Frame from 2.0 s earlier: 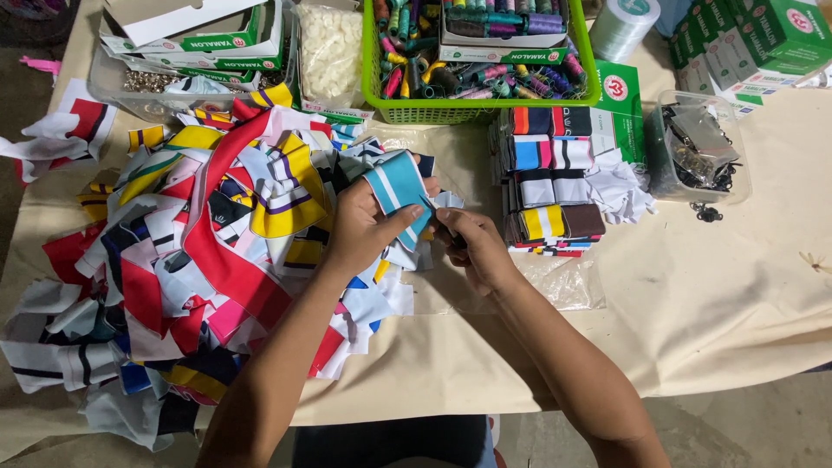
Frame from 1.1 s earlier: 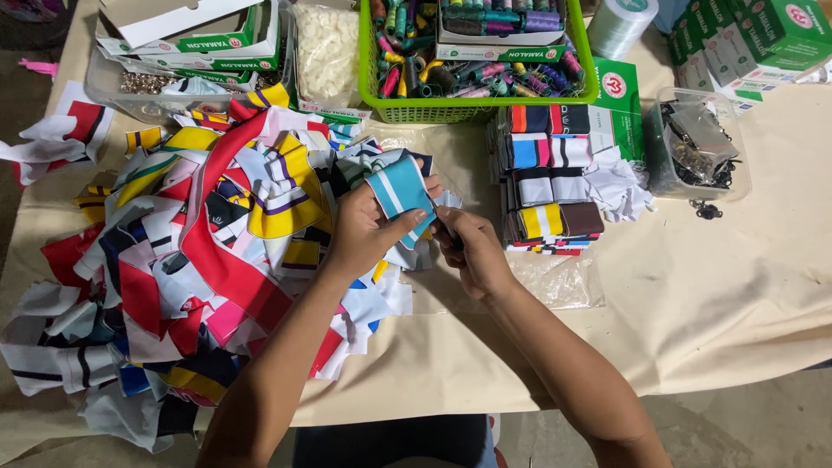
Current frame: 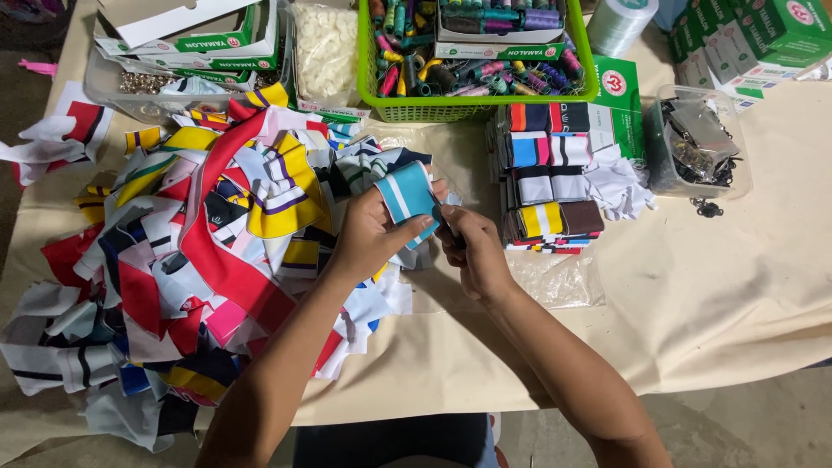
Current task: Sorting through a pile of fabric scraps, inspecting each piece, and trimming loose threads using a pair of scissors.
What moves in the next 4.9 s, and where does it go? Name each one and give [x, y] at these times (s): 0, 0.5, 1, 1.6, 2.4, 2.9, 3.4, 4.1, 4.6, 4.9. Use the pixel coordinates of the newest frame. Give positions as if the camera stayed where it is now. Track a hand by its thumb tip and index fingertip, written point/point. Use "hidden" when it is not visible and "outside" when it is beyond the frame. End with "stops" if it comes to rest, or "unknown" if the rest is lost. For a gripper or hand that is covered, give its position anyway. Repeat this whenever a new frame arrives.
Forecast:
teal fabric strip with white stripes: [408, 198] [410, 198] [411, 200] [406, 199] [415, 203] [413, 202] [418, 207] stops

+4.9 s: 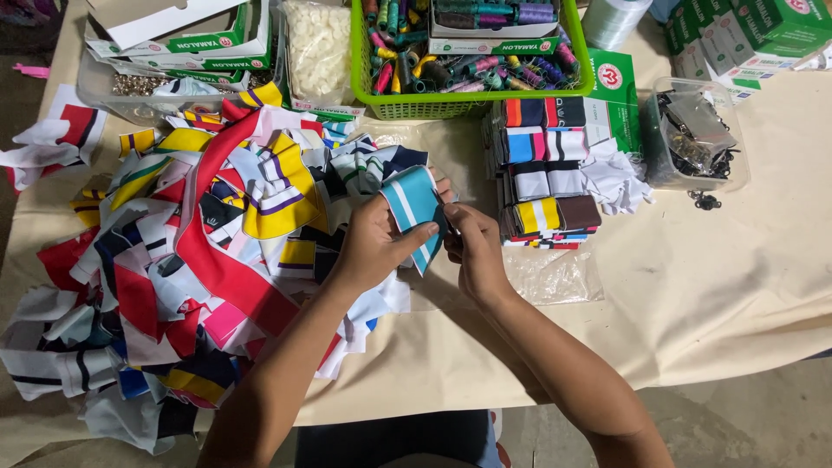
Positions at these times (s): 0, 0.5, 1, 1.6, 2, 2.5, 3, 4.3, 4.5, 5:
teal fabric strip with white stripes: [415, 207] [417, 207] [419, 207] [421, 209] [422, 208] [422, 208] [397, 195] [422, 226] [422, 223] [446, 194]
small black thread scissors: [447, 221] [450, 221] [448, 220] [454, 220] [454, 220] [455, 221] [486, 186] [452, 204] [461, 200] [511, 183]
left hand: [443, 227]/[437, 174] [436, 228]/[435, 179] [446, 229]/[439, 190] [447, 229]/[444, 192] [449, 227]/[445, 192] [455, 231]/[454, 199] [432, 222]/[424, 182] [430, 206]/[435, 217] [409, 190]/[412, 174] [414, 209]/[411, 197]
right hand: [445, 206]/[453, 235] [449, 205]/[454, 233] [447, 205]/[452, 234] [450, 204]/[450, 230] [450, 205]/[454, 233] [449, 202]/[451, 233] [473, 187]/[467, 190] [425, 203]/[425, 210] [435, 197]/[436, 204] [476, 181]/[473, 174]

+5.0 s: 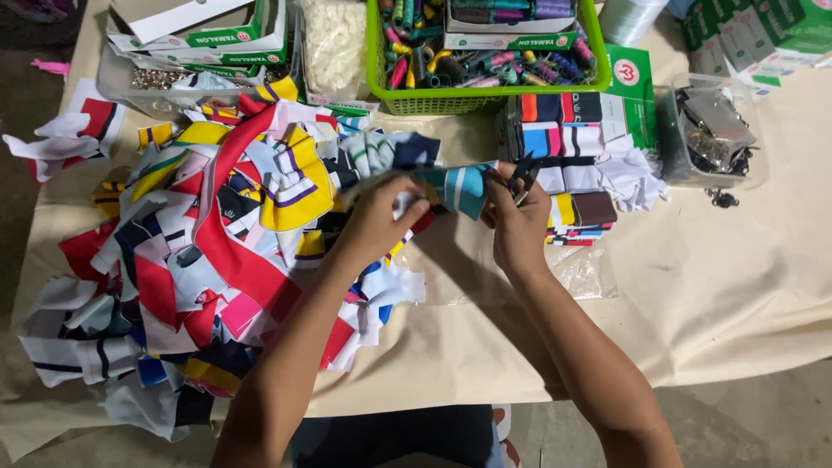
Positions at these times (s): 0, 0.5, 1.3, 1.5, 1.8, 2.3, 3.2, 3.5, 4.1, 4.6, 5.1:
teal fabric strip with white stripes: [458, 189] [439, 204] [431, 206] [423, 199] [411, 167] [428, 200] [405, 180] [413, 182] [408, 181] [424, 173] [442, 173]
small black thread scissors: [524, 178] [489, 191] [473, 192] [464, 193] [474, 187] [467, 189] [447, 193] [446, 189] [442, 195] [453, 187] [469, 186]
left hand: [426, 204]/[423, 192] [420, 179]/[453, 192] [429, 189]/[413, 241] [428, 185]/[425, 224] [436, 199]/[424, 169] [420, 191]/[423, 188] [428, 195]/[410, 162] [440, 202]/[423, 168] [439, 197]/[422, 166] [447, 184]/[436, 163] [458, 188]/[454, 167]
right hand: [488, 177]/[486, 169] [459, 192]/[453, 188] [447, 197]/[441, 202] [440, 198]/[436, 204] [449, 190]/[443, 198] [452, 195]/[446, 206] [451, 188]/[435, 221] [450, 188]/[438, 226] [447, 189]/[444, 233] [459, 183]/[455, 222] [479, 178]/[463, 213]

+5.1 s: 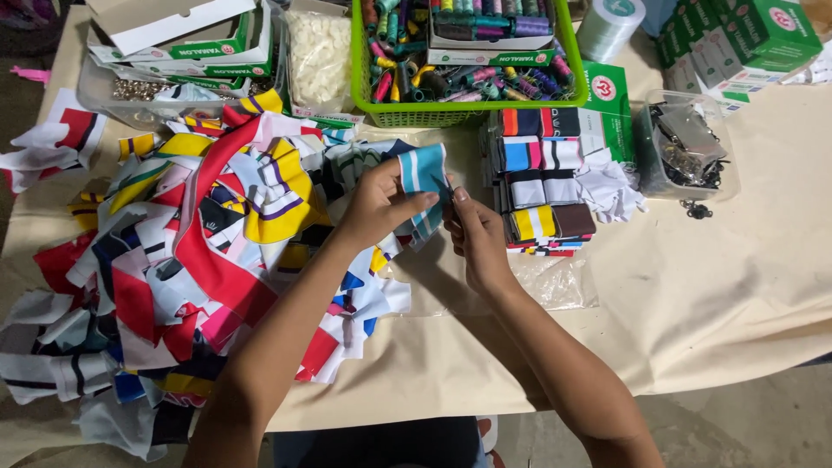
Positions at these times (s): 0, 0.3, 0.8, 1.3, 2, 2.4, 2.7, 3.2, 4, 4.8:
teal fabric strip with white stripes: [424, 185] [416, 182] [418, 178] [423, 182] [429, 187] [433, 192] [434, 192] [418, 181] [416, 212] [423, 221]
small black thread scissors: [451, 196] [449, 197] [450, 197] [452, 193] [457, 194] [460, 193] [461, 195] [460, 200] [433, 207] [444, 204]
left hand: [439, 199]/[436, 178] [430, 187]/[425, 164] [443, 189]/[433, 165] [448, 192]/[437, 166] [447, 203]/[440, 173] [461, 207]/[454, 174] [462, 210]/[457, 180] [434, 190]/[426, 174] [423, 192]/[399, 211] [440, 222]/[438, 218]
right hand: [460, 189]/[446, 223] [460, 190]/[444, 222] [462, 192]/[445, 224] [462, 191]/[448, 228] [466, 191]/[452, 226] [468, 190]/[454, 224] [469, 191]/[456, 226] [474, 188]/[443, 219] [417, 225]/[443, 175] [281, 363]/[299, 349]

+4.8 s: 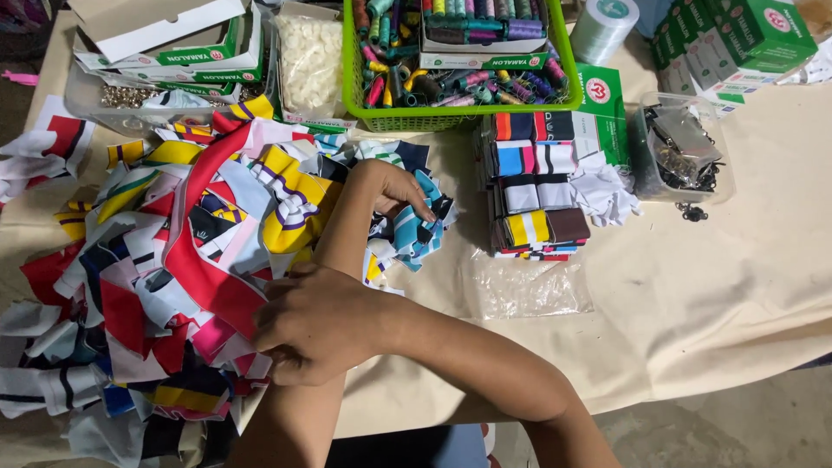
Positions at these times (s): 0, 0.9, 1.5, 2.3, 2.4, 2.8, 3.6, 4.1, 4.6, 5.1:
small black thread scissors: [439, 211] [439, 211] [439, 211] [439, 211] [439, 211] [439, 211] [439, 211] [428, 187] [426, 212] [440, 214]
left hand: [436, 224]/[434, 220] [432, 218]/[430, 210] [427, 208]/[428, 201] [435, 207]/[434, 204] [435, 209]/[433, 205] [434, 209]/[433, 206] [434, 208]/[432, 205] [425, 176]/[402, 194] [422, 198]/[409, 212] [407, 189]/[411, 193]
right hand: [274, 370]/[293, 355] [249, 364]/[273, 352] [234, 390]/[257, 374] [244, 377]/[277, 352] [242, 373]/[269, 348] [242, 369]/[266, 341] [257, 371]/[269, 350] [406, 179]/[414, 168] [426, 194]/[418, 188] [447, 183]/[428, 183]

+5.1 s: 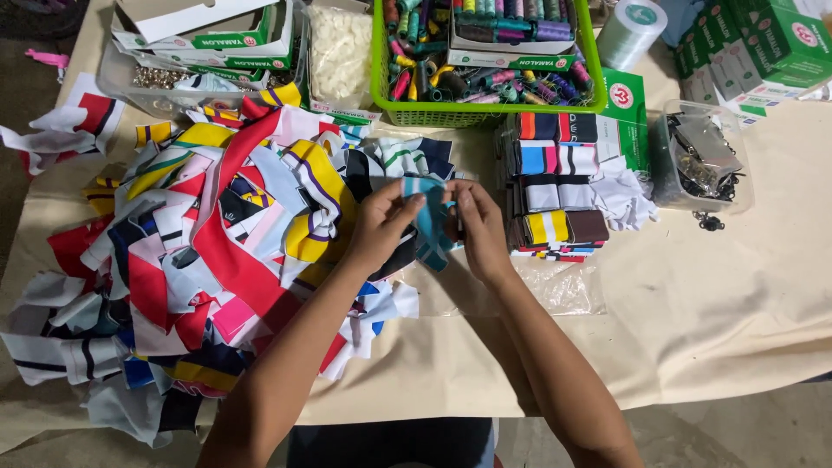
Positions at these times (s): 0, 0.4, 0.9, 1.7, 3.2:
teal fabric strip with white stripes: [426, 218] [426, 214] [441, 220] [415, 212] [388, 202]
small black thread scissors: [454, 221] [467, 210] [485, 196] [465, 206] hidden
left hand: [425, 197]/[429, 201] [421, 191]/[425, 198] [415, 193]/[387, 216] [405, 179]/[408, 219] [369, 180]/[387, 191]
right hand: [465, 193]/[445, 191] [426, 234]/[419, 191] [438, 196]/[445, 188] [421, 209]/[419, 206] [440, 204]/[424, 203]

